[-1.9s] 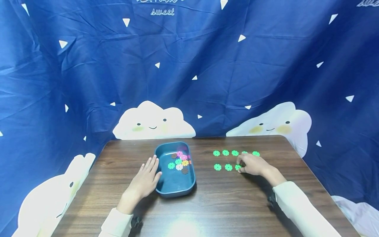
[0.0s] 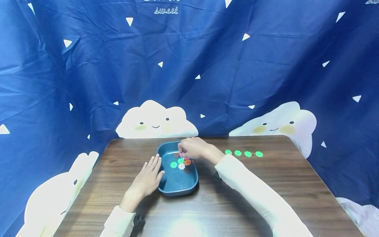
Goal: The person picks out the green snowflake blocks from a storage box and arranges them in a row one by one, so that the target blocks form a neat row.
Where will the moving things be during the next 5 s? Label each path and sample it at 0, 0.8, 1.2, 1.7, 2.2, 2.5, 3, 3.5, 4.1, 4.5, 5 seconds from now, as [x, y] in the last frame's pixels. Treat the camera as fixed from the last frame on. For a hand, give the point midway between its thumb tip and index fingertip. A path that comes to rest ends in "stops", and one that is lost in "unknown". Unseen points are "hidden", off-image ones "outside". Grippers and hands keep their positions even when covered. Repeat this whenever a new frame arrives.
green snowflake block: [174, 165] [174, 165] [174, 165] [172, 164] [171, 163] [170, 163] [170, 161] [175, 157] [200, 150] [218, 143] [237, 144]
right hand: [186, 154] [171, 158] [172, 163] [177, 166] [176, 166] [173, 163] [175, 160] [178, 158] [203, 150] [222, 145] [241, 144]

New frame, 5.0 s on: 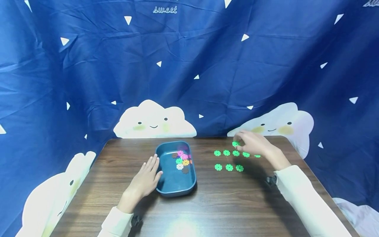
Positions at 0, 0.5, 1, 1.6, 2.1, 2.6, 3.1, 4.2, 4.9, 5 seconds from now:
green snowflake block: [236, 144] [248, 155] [250, 164] [249, 167] stops
right hand: [239, 145] [252, 155] [254, 164] [253, 168] [253, 165] [239, 158] [214, 152] [178, 155] [179, 159] [180, 159]

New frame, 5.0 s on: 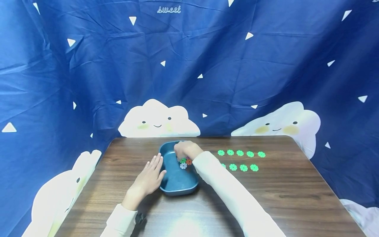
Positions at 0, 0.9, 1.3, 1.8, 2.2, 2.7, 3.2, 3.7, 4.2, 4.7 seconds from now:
green snowflake block: [183, 161] hidden hidden hidden [184, 151] [207, 147] [234, 150] [256, 154] [263, 161] [266, 167]
right hand: [183, 159] [186, 160] [186, 159] [183, 157] [188, 153] [210, 148] [236, 151] [256, 156] [267, 162] [269, 167]

